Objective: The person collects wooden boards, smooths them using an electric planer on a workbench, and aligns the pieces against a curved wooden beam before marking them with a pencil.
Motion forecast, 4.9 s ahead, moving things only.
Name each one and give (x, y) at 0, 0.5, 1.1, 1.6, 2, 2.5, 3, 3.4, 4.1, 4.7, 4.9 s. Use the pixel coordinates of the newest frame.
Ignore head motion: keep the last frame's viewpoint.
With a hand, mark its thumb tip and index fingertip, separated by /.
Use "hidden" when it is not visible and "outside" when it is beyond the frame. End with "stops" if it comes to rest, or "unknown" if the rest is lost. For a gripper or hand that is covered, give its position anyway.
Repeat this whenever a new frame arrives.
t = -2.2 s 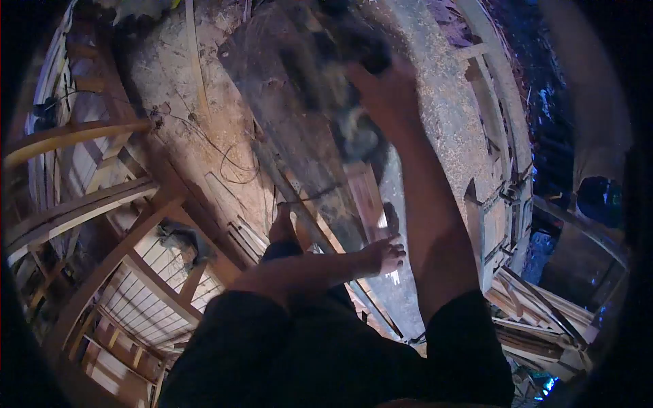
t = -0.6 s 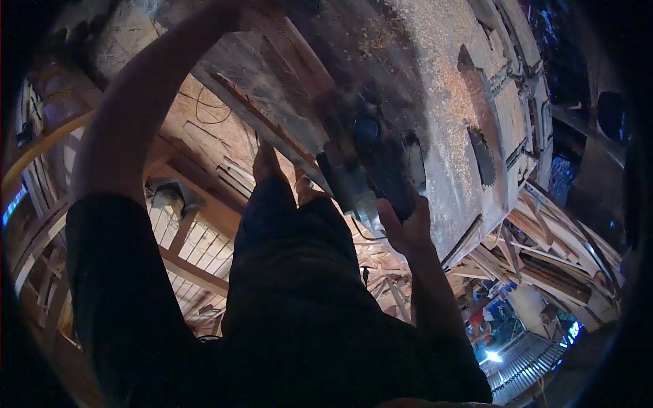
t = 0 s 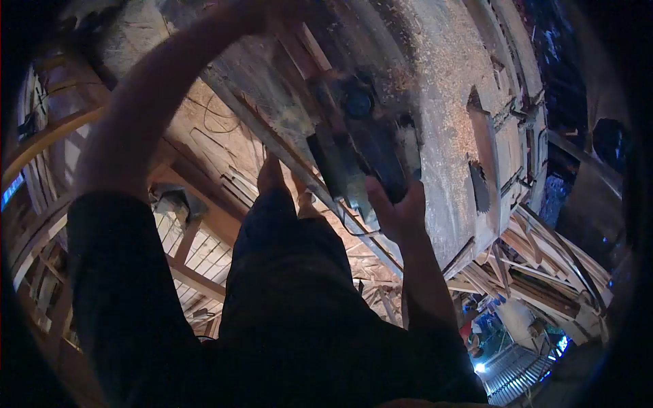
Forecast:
electric hand planer: (365, 138) (348, 104) (287, 9) (283, 12) outside outside (426, 205) (423, 285) (415, 274) (396, 249) (393, 251)
bundle of curved wooden slats: (308, 56) (294, 36) (362, 160) outside (353, 127) (309, 49) (296, 49) (310, 92) (325, 96) (324, 93) (327, 104)
left hand: (282, 14)/(296, 4) outside outside (378, 193)/(388, 186) (383, 150)/(385, 154) (389, 162)/(394, 162) (294, 157)/(319, 140) (308, 108)/(356, 102) (322, 109)/(343, 96) (316, 106)/(344, 97) (315, 111)/(344, 98)
right hand: (363, 182)/(383, 152) (338, 141)/(357, 121) (283, 34)/outside (285, 29)/(306, 14) outside outside (432, 234)/(445, 225) (428, 303)/(431, 298) (420, 287)/(423, 282) (400, 284)/(407, 274) (398, 281)/(405, 272)

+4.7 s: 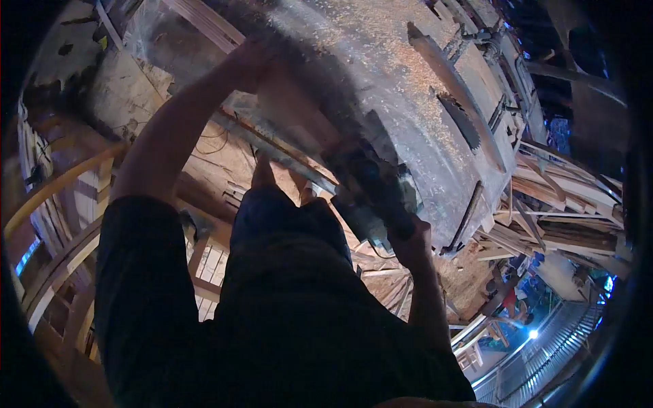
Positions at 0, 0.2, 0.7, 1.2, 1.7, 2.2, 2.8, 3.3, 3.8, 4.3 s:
electric hand planer: (373, 191) (373, 195) (346, 152) (310, 112) (278, 77) (218, 26) (211, 30) (213, 31) outside outside
bundle of curved wooden slats: (263, 69) (266, 76) (261, 69) (239, 46) (221, 34) (201, 8) (167, 8) (191, 9) (255, 71) (222, 41)
left hand: (260, 82)/(281, 67) (258, 85)/(279, 67) (267, 75)/(288, 64) (212, 17)/(223, 6) (200, 14)/(209, 0) (204, 5)/outside (222, 104)/(227, 83) (346, 124)/(356, 108) (354, 115)/(364, 101) (334, 121)/(345, 110)
right hand: (391, 230)/(396, 217) (388, 227)/(394, 216) (362, 190)/(367, 174) (328, 152)/(335, 135) (292, 106)/(300, 92) (226, 44)/(243, 25) (217, 38)/(229, 26) (222, 39)/(235, 34) outside outside

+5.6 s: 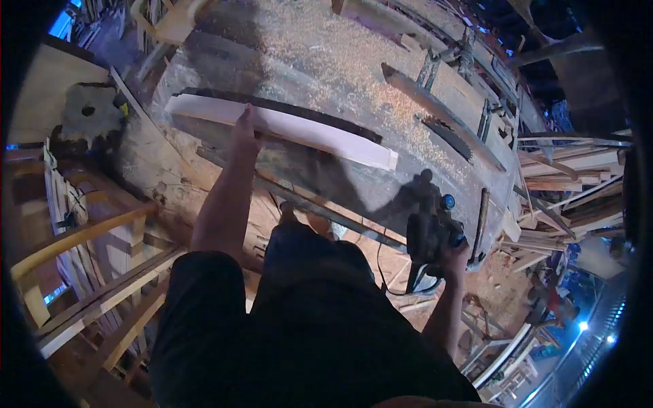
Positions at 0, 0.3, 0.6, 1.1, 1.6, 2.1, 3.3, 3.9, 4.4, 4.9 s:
electric hand planer: (433, 237) (432, 234) (431, 233) (431, 234) (425, 235) (401, 213) (296, 154) (224, 121) (241, 145) (224, 128)
bundle of curved wooden slats: (281, 123) (278, 132) (279, 133) (276, 150) (288, 157) (293, 159) (229, 121) (310, 175) (295, 175) (209, 106)
left hand: (245, 105)/(254, 105) (260, 129)/(243, 123) (272, 136)/(270, 119) (264, 150)/(275, 137) (261, 145)/(273, 130) (230, 137)/(240, 115) (210, 115)/(209, 99) (204, 111)/(209, 96) (189, 130)/(178, 109) (363, 173)/(366, 161)
right hand: (445, 238)/(450, 231) (444, 240)/(447, 233) (445, 235)/(446, 227) (444, 237)/(445, 235) (436, 252)/(439, 242) (421, 234)/(419, 222) (313, 178)/(317, 158) (233, 130)/(237, 115) (236, 128)/(242, 117) (232, 133)/(236, 118)

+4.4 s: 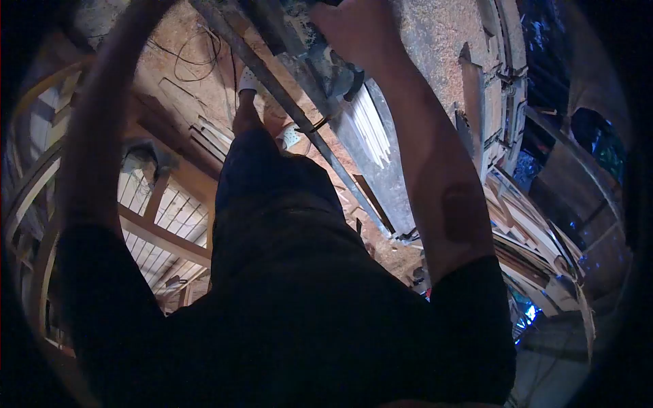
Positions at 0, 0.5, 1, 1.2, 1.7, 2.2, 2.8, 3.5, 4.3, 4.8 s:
electric hand planer: (301, 26) outside outside hidden outside (423, 208) (402, 184) (375, 113) (354, 61) outside
bundle of curved wooden slats: (365, 122) outside (326, 53) (302, 21) outside (332, 64) (335, 73) (310, 32) outside (364, 115)
left hand: outside (394, 133)/(406, 124) (411, 117)/(420, 109) (405, 120)/(412, 113) (318, 167)/(339, 150) outside outside (276, 2)/outside outside outside
right hand: outside (310, 3)/outside outside unknown

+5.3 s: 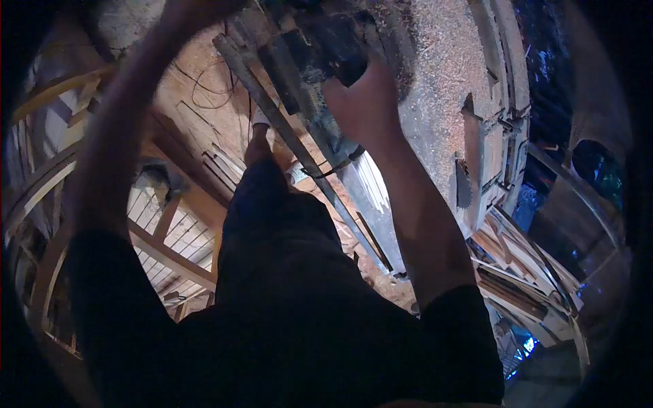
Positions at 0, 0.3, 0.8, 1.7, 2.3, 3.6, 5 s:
electric hand planer: (319, 56) (319, 56) (298, 18) (321, 5) (446, 128) (440, 145) (440, 145)
bundle of curved wooden slats: (367, 178) outside (355, 142) (308, 76) (339, 93) (596, 312) (496, 360)
left hand: (246, 13)/outside (388, 200)/(401, 195) (420, 151)/(424, 154) (368, 218)/(373, 213) (322, 98)/(347, 86) (503, 226)/(549, 167) (381, 264)/(415, 240)
right hand: (330, 78)/(342, 54) (328, 74)/(338, 58) (301, 27)/(315, 15) (341, 11)/outside (459, 151)/(465, 143) (574, 293)/(600, 253) (483, 374)/(505, 349)

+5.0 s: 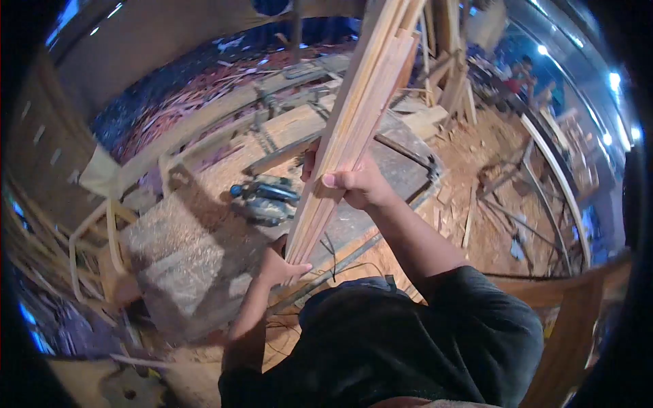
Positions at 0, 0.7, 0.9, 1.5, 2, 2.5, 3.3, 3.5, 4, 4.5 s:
bundle of curved wooden slats: (345, 138) (515, 216) (530, 222) (543, 196) (548, 162) (486, 142) (469, 112) (474, 111) (482, 103) (497, 93)
left hand: (310, 269)/(300, 240) (455, 262)/(452, 249) (477, 255)/(473, 247) (501, 210)/(499, 210) (530, 170)/(521, 180) (483, 145)/(469, 145) (469, 113)/(458, 113) (473, 112)/(463, 113) (481, 104)/(472, 104) (495, 94)/(488, 92)
right hand: (327, 181)/(315, 148) (512, 214)/(504, 205) (532, 223)/(523, 214) (546, 199)/(543, 198) (553, 163)/(550, 165) (551, 185)/(552, 187) (537, 86)/(537, 82) (536, 84)/(536, 81) (532, 75)/(532, 73) (535, 72)/(534, 71)

